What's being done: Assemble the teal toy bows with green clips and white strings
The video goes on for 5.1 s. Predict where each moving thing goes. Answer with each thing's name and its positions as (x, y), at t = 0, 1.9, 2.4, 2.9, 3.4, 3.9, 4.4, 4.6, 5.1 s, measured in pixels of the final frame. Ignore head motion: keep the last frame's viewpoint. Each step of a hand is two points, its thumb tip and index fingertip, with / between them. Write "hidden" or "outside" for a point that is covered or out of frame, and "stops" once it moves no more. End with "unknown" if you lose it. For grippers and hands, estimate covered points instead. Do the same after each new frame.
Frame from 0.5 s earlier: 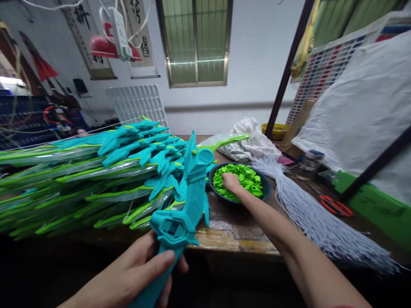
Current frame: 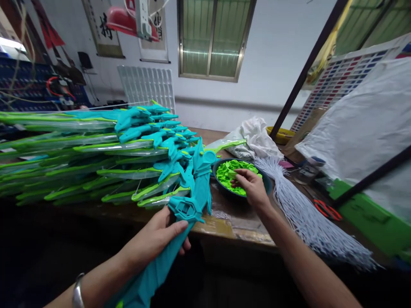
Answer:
teal toy bow with green limbs: (184, 210) (197, 268) (189, 249) (183, 235) (178, 224) (186, 238) (184, 260) (184, 265) (175, 278)
green plastic clip: hidden hidden hidden hidden (240, 172) (223, 215) (191, 272) (191, 278) (186, 284)
left hand: (192, 219)/(189, 218) (203, 279)/(204, 279) unknown
right hand: (233, 172)/(232, 173) (202, 293)/(196, 257) (212, 223)/(205, 218) (229, 174)/(232, 174) (238, 169)/(238, 169) (225, 212)/(224, 204) (199, 271)/(192, 273) (200, 275)/(192, 279) (197, 296)/(190, 283)

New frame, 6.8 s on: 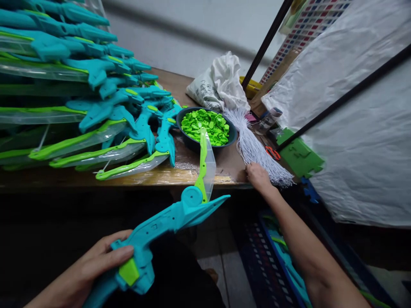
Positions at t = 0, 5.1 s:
teal toy bow with green limbs: (134, 264) outside
left hand: (134, 242)/(138, 235) outside
right hand: (246, 171)/(247, 172) (83, 296)/(85, 289)

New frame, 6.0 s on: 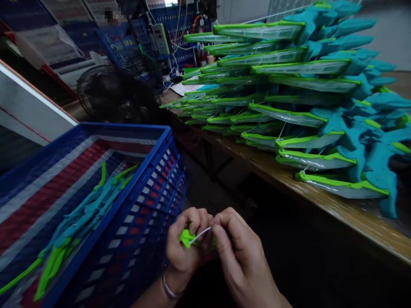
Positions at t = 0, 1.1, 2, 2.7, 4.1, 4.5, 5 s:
teal toy bow with green limbs: (187, 240) (190, 240) (191, 240) (204, 226) (243, 277) stops
white string: (202, 234) (205, 234) (198, 240) (308, 279) (257, 237) (255, 234) (323, 269)
left hand: (185, 215)/(192, 238) (190, 215)/(194, 238) (191, 213)/(196, 239) (202, 202)/(210, 221) (221, 207)/(224, 220) (222, 209)/(225, 218) (223, 209)/(226, 218)
right hand: (217, 225)/(212, 239) (220, 229)/(214, 242) (208, 239)/(198, 242) (208, 235)/(205, 217) (263, 202)/(253, 199) (236, 215)/(229, 220) (222, 212)/(229, 212)

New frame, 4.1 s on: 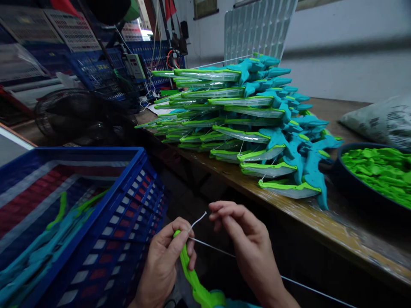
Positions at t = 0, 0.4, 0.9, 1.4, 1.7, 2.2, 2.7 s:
teal toy bow with green limbs: (209, 298) (210, 296) (210, 296) (209, 297) (205, 297) (208, 295) (202, 288)
white string: (222, 251) (217, 248) (271, 269) (272, 273) (276, 280) (273, 275) (268, 272)
left hand: (188, 227)/(193, 240) (190, 229)/(193, 237) (190, 228)/(195, 237) (191, 232)/(192, 241) (190, 237)/(189, 241) (193, 231)/(192, 247) (191, 231)/(192, 246)
right hand: (222, 216)/(213, 214) (195, 233)/(192, 239) (188, 232)/(196, 230) (192, 236)/(194, 243) (195, 234)/(193, 242) (196, 230)/(198, 232) (202, 235)/(198, 245)

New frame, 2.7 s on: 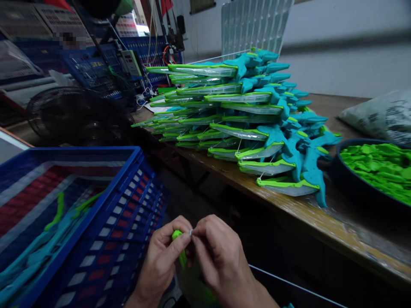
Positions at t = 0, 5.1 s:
left hand: (188, 232)/(190, 247) (271, 171)/(256, 177)
right hand: (199, 236)/(195, 246) (356, 159)/(364, 159)

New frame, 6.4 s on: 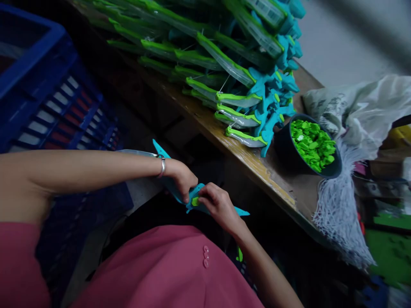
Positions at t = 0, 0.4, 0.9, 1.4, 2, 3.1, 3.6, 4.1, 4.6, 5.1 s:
teal toy bow with green limbs: (195, 197) (193, 193) (194, 192) (194, 192) (194, 194) hidden hidden (205, 105) (242, 139) (242, 163)
green plastic clip: hidden hidden hidden hidden hidden hidden hidden (314, 132) (285, 178) (274, 178)
right hand: (199, 196)/(198, 199) (197, 191)/(197, 191) (196, 192)/(199, 186) (195, 193)/(199, 191) (192, 195)/(197, 184) (291, 141)/(286, 143) (291, 137)/(294, 137) (313, 123)/(308, 127) (299, 182)/(293, 174) (277, 187)/(289, 170)

